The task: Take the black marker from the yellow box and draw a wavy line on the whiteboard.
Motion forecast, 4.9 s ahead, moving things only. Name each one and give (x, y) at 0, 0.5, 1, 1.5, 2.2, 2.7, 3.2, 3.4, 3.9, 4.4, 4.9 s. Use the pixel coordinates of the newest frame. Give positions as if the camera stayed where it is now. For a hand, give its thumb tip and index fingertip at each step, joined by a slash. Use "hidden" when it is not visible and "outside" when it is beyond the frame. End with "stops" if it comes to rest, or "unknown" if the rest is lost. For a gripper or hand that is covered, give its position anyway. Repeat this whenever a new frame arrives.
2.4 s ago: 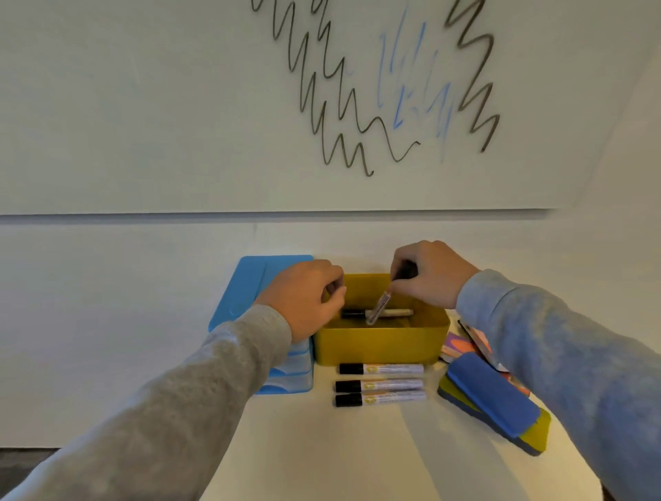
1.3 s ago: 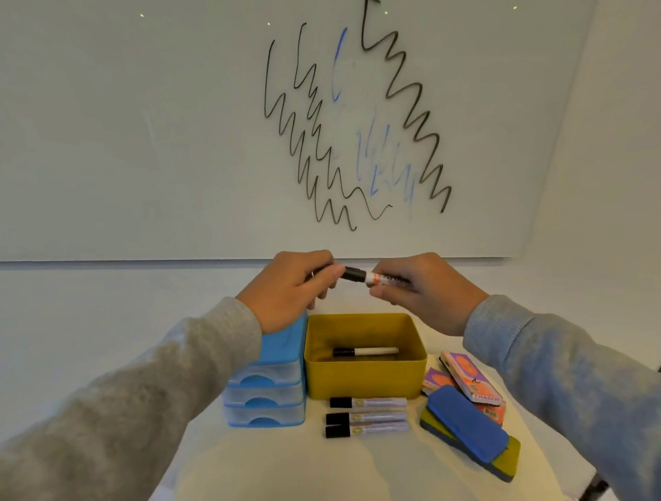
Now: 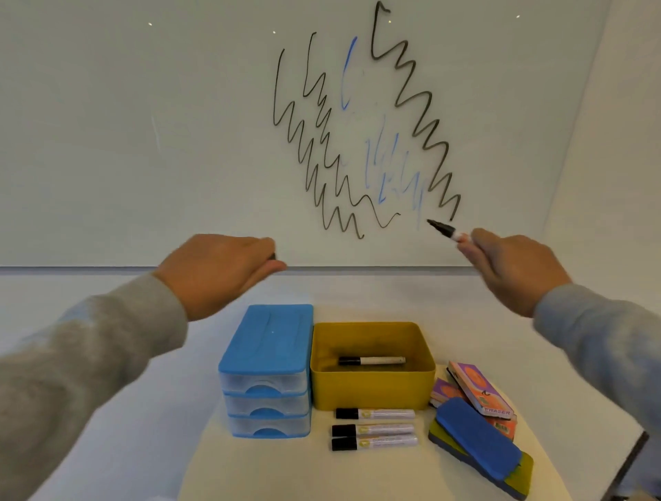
black marker with orange-banded label: (458, 237) (399, 240) (338, 146) (289, 64) (283, 146) (298, 179) (314, 199) (317, 201) (325, 227) (343, 217) (369, 263)
left hand: (285, 260)/(260, 267) (303, 265)/(282, 270) (261, 166)/(251, 185) (249, 151)/(234, 108) (252, 173)/(236, 130) (254, 185)/(237, 142) (257, 188)/(238, 143) (257, 190)/(238, 146) (259, 189)/(240, 146) (274, 220)/(268, 195) (282, 267)/(303, 260)
right hand: (462, 247)/(476, 257) (401, 250)/(397, 249) (334, 151)/(333, 143) (278, 61)/(280, 57) (275, 148)/(274, 146) (291, 180)/(290, 179) (307, 199)/(304, 199) (311, 201)/(307, 198) (324, 228)/(319, 226) (337, 220)/(334, 217) (370, 260)/(357, 256)

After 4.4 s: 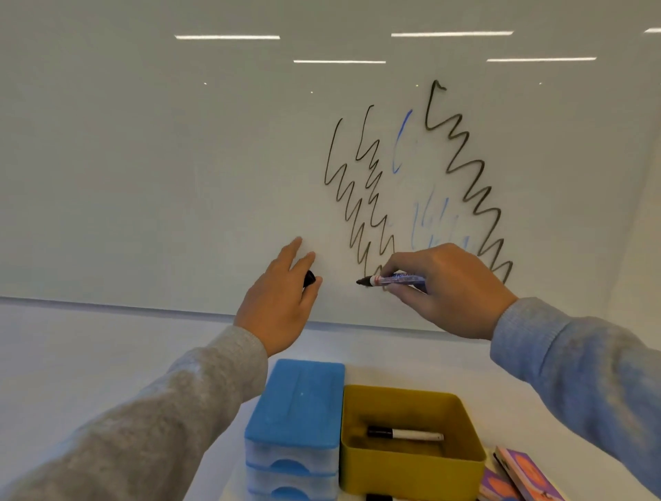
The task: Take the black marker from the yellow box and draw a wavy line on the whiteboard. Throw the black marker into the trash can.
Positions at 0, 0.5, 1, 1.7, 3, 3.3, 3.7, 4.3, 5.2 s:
black marker with orange-banded label: (393, 280) (422, 333) (404, 456) outside outside outside outside outside (212, 477)
left hand: (318, 276)/(313, 249) (326, 327)/(345, 320) (329, 464)/(324, 467) outside outside outside outside outside (200, 442)/(205, 460)
right hand: (387, 282)/(383, 278) (424, 330)/(408, 324) (425, 477)/(409, 463) outside outside outside outside outside (297, 494)/outside

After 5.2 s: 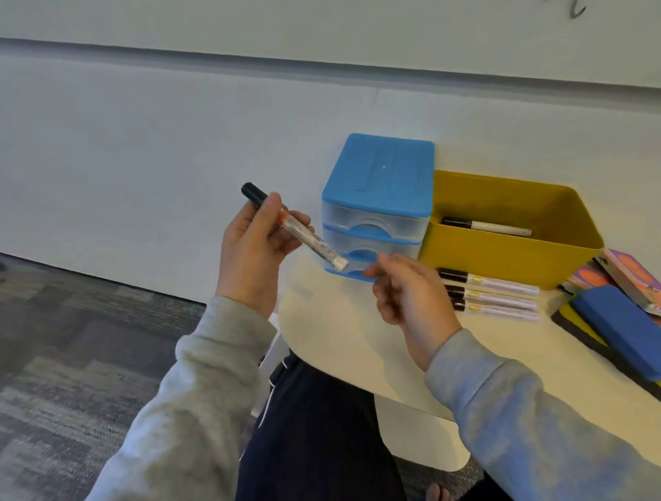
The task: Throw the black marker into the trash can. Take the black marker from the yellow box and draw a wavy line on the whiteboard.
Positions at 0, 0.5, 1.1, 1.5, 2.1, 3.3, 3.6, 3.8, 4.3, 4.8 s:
black marker with orange-banded label: (295, 227) (236, 255) (240, 330) (249, 362) hidden hidden hidden hidden hidden hidden
black marker with plain white barrel: (486, 226) (486, 226) (486, 226) (486, 226) (486, 226) (486, 226) (478, 224) (479, 226) (475, 235) (491, 206)
left hand: (278, 197)/(286, 213) (238, 263)/(247, 258) (234, 344)/(240, 333) (238, 355)/(228, 335) (262, 317)/(266, 305) (471, 170)/(467, 184) (474, 169)/(464, 183) (477, 170)/(469, 185) (473, 170)/(464, 186) (481, 171)/(478, 170)
right hand: (379, 256)/(367, 278) (278, 300)/(273, 294) (278, 303)/(278, 303) (275, 300)/(278, 302) (292, 307)/(275, 292) (501, 213)/(499, 206) (499, 220)/(497, 216) (501, 223)/(497, 218) (487, 233)/(495, 230) (501, 213)/(504, 207)

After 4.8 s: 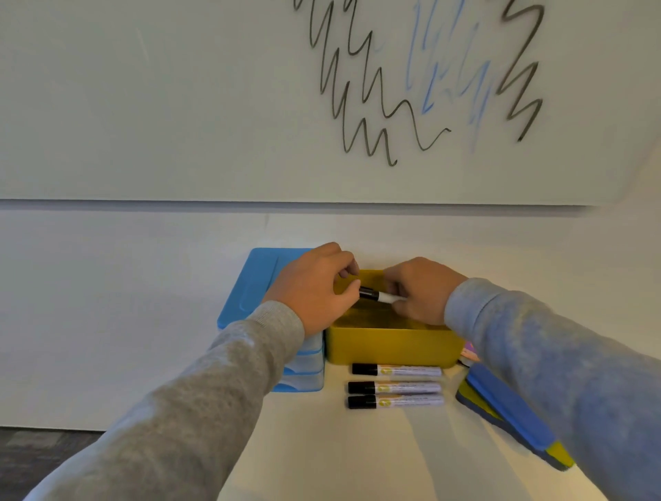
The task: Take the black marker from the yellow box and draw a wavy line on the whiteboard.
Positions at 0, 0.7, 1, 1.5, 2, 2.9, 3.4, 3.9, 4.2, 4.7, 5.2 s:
black marker with plain white barrel: (386, 297) (399, 240) (414, 260) (384, 262) (409, 258) (459, 222) (398, 215) (365, 39) outside outside (306, 51)
left hand: (359, 279)/(358, 276) (393, 248)/(381, 260) (410, 270)/(377, 308) (378, 283)/(351, 318) (395, 273)/(351, 295) (301, 259)/(264, 284) (297, 228)/(269, 251) outside/(226, 13) outside (232, 48)/outside (233, 53)/outside
right hand: (394, 304)/(394, 299) (409, 243)/(404, 237) (406, 256)/(435, 263) (372, 251)/(413, 257) (403, 258)/(420, 243) (452, 233)/(472, 243) (397, 220)/(389, 206) (341, 30)/(353, 41) outside outside (277, 37)/(268, 31)

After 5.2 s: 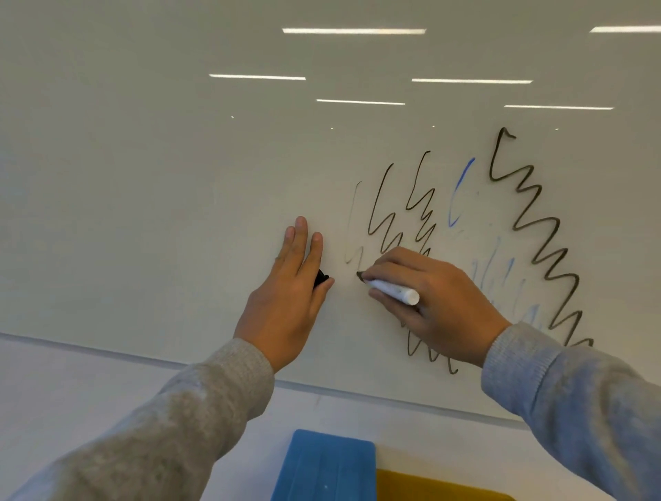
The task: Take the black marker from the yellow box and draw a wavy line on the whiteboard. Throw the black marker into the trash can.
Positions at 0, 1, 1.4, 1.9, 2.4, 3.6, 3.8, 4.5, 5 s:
black marker with plain white barrel: (390, 289) (411, 351) (426, 371) (459, 397) (492, 385) outside outside outside outside
left hand: (330, 279)/(317, 227) (346, 305)/(331, 254) (355, 345)/(350, 351) (364, 339)/(351, 354) (401, 387)/(372, 410) outside outside outside outside
right hand: (373, 284)/(363, 272) (398, 352)/(382, 339) (412, 369)/(395, 358) (442, 390)/(421, 377) (474, 390)/(464, 384) outside outside outside outside

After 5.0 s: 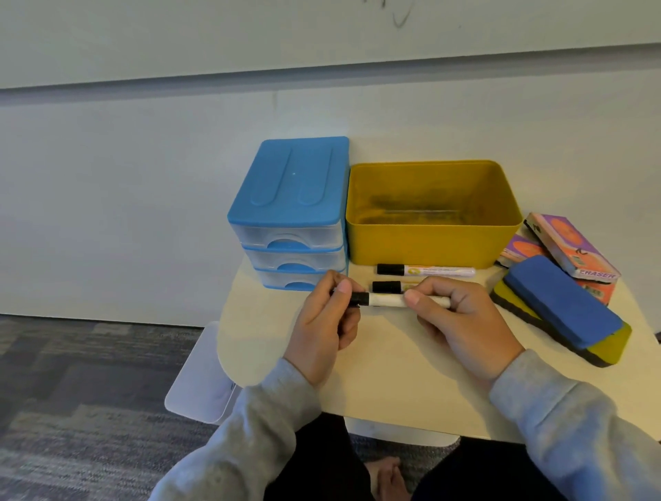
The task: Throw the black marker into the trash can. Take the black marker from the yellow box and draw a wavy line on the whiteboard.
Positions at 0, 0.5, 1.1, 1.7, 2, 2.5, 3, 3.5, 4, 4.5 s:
black marker with plain white barrel: (393, 301) (394, 304) (397, 304) (323, 302) (167, 291) (202, 366) (216, 364) hidden hidden hidden
left hand: (347, 280)/(359, 297) (339, 272)/(359, 299) (350, 272)/(361, 300) (300, 283)/(314, 294) (127, 269)/(150, 276) (199, 375)/(210, 372) (228, 369)/(192, 350) (219, 364)/(215, 360) (177, 226)/(189, 218) (350, 157)/(359, 158)
right hand: (409, 293)/(405, 309) (402, 306)/(394, 307) (405, 299)/(401, 316) (344, 324)/(338, 327) (265, 336)/(260, 325) (253, 337)/(248, 319) (253, 338)/(247, 319) (253, 337)/(247, 320) (267, 333)/(253, 323) (399, 209)/(397, 213)

